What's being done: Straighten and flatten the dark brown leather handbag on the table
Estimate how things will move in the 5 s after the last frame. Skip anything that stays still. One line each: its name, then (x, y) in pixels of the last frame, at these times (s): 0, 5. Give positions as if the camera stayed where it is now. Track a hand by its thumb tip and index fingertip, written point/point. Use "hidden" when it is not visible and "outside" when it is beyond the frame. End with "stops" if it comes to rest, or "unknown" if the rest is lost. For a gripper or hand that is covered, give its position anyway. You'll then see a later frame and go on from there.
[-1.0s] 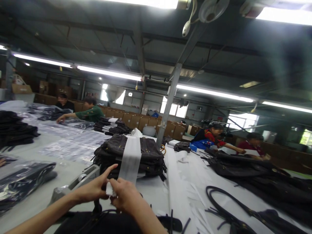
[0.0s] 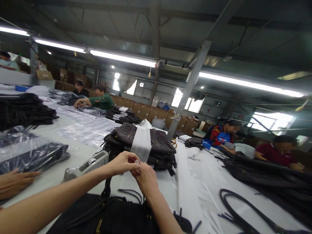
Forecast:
dark brown leather handbag: (117, 218) outside
white wrapping paper strip: (141, 143) (149, 149)
left hand: (141, 166)/(139, 168) outside
right hand: (134, 169)/(135, 167) outside

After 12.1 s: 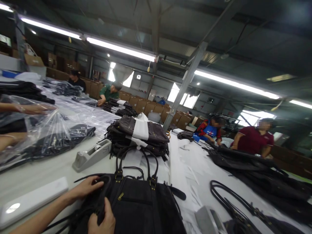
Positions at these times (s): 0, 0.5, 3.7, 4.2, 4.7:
dark brown leather handbag: (131, 209) (127, 202) outside (124, 231) (121, 227)
left hand: (104, 180)/(103, 181) (107, 171)/(105, 176) (80, 194)/(85, 204) unknown
right hand: (97, 215)/(104, 196) (89, 226)/(97, 200) unknown

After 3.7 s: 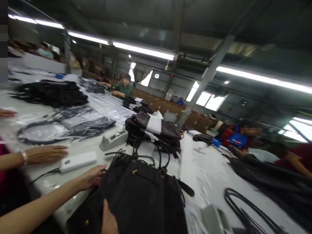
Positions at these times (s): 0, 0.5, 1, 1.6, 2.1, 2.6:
dark brown leather handbag: (136, 201) (135, 196) (134, 191) (132, 223) (133, 214) (134, 216)

